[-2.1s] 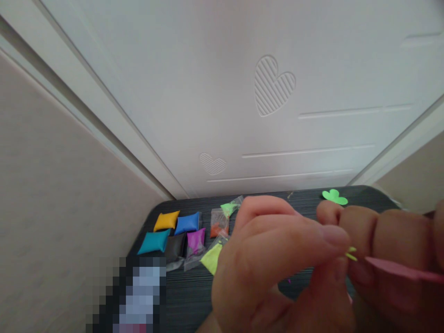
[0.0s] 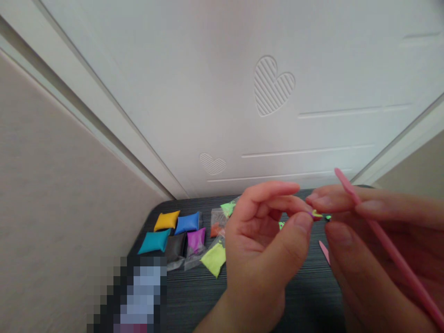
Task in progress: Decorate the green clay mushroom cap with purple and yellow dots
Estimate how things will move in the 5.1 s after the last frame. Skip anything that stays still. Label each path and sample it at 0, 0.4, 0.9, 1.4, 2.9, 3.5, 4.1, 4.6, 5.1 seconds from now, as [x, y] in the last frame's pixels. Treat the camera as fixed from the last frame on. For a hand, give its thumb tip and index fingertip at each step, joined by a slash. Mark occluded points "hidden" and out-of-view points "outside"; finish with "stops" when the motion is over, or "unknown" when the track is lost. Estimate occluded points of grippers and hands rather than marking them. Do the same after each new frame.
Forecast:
small purple and yellow clay piece: [316, 216] [320, 210] [316, 207] [315, 203] [309, 208] [307, 210] [306, 209] [290, 197] [265, 181]
thin pink sculpting tool: hidden hidden hidden hidden hidden [384, 260] hidden hidden [290, 329]
left hand: [310, 217]/[297, 189] [311, 214]/[298, 188] [306, 214]/[300, 193] [302, 211]/[294, 186] [303, 215]/[291, 185] [301, 217]/[291, 185] [299, 215]/[290, 186] [286, 203]/[274, 178] [264, 188]/[256, 169]
right hand: [322, 237]/[358, 206] [322, 223]/[361, 199] [319, 218]/[356, 193] [318, 213]/[349, 191] [346, 248]/[358, 236] [339, 249]/[353, 240] [346, 248]/[357, 239] unknown

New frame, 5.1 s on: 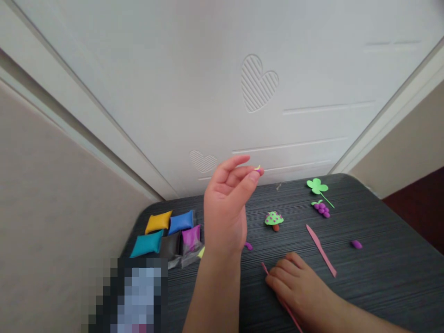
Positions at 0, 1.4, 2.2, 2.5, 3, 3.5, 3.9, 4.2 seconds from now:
small purple and yellow clay piece: [257, 168] [308, 186] [307, 188] [308, 186] [308, 186] [304, 184] [305, 184] [351, 159]
thin pink sculpting tool: [286, 303] [269, 287] stops
left hand: [257, 175]/[248, 158] [301, 190]/[294, 168] [303, 192]/[290, 162] [303, 191]/[290, 162] [300, 189]/[289, 163] [300, 189]/[288, 162] [299, 189]/[289, 163] [286, 192]/[274, 173]
right hand: [276, 290]/[266, 284] [309, 194]/[312, 185] [308, 195]/[310, 188] [309, 195]/[310, 185] [308, 194]/[309, 185] [306, 193]/[307, 184] [308, 192]/[308, 184] [350, 166]/[353, 158]

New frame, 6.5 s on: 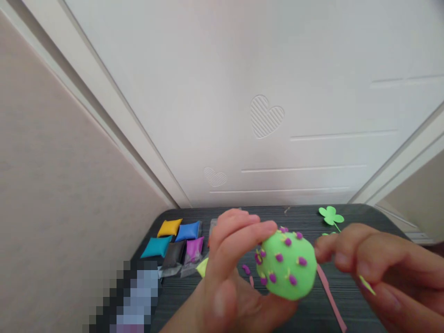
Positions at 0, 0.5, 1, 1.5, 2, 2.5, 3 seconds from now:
green spotted clay mushroom: [287, 265] [280, 240] [309, 216] [285, 225] [277, 225] [276, 222] [267, 212]
small purple and yellow clay piece: [367, 285] [320, 295] [360, 263] [292, 273] [285, 279] [276, 262] [279, 276]
left hand: [301, 277]/[272, 253] [288, 263]/[247, 227] [290, 261]/[286, 256] [278, 230]/[288, 227] [271, 226]/[288, 220] [269, 221]/[275, 215] [266, 225]/[275, 219]
right hand: [368, 297]/[362, 293] [317, 302]/[319, 297] [356, 272]/[351, 265] [298, 279]/[297, 276] [295, 282]/[287, 283] [288, 265]/[280, 266] [290, 274]/[283, 278]

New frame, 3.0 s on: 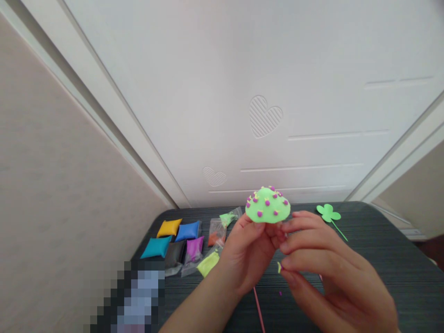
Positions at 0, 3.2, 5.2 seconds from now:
green spotted clay mushroom: [268, 207] [258, 221] [271, 229]
small purple and yellow clay piece: [280, 268] [285, 276] hidden
left hand: [267, 220]/[275, 214] [243, 209]/[264, 217] [254, 215]/[282, 219]
right hand: [290, 266]/[284, 270] [295, 286]/[286, 271] unknown

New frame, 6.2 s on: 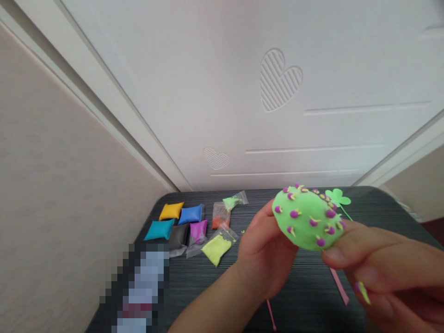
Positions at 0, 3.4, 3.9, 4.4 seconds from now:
green spotted clay mushroom: [307, 218] [316, 218] [319, 219] [303, 206]
small purple and yellow clay piece: [362, 291] hidden hidden [384, 282]
left hand: [293, 216]/[312, 210] [318, 240]/[292, 207] [319, 242]/[293, 206] [308, 226]/[292, 200]

